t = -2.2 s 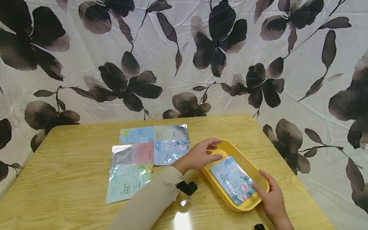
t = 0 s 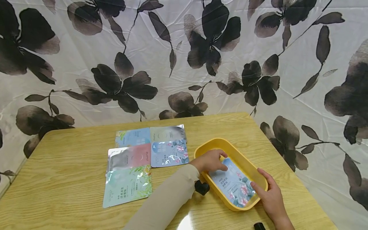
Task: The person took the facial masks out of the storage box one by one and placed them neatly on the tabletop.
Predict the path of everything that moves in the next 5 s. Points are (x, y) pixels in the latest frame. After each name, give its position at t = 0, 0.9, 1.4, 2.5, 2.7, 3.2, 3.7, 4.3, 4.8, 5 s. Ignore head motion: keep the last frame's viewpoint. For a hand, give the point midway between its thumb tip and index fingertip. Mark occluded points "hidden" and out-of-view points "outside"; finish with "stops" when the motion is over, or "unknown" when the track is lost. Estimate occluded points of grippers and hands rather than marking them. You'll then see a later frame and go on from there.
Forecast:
blue floral facial mask packet: (232, 182) (229, 178) (226, 174) (204, 150) (196, 148) (169, 151) (163, 164) (171, 173) stops
left hand: (222, 163) (225, 162) (224, 164) (195, 139) (185, 138) (157, 143) (152, 156) (160, 164) stops

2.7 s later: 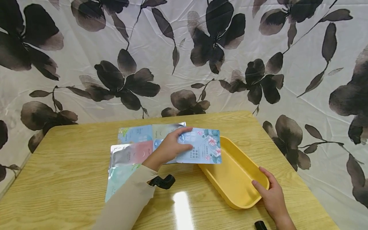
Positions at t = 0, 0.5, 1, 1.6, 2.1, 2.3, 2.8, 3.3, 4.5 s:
blue floral facial mask packet: (198, 146) (171, 148) (165, 162) (173, 170) stops
left hand: (187, 136) (159, 140) (154, 153) (162, 162) (163, 164) (162, 164) (163, 166) (164, 168) (154, 157)

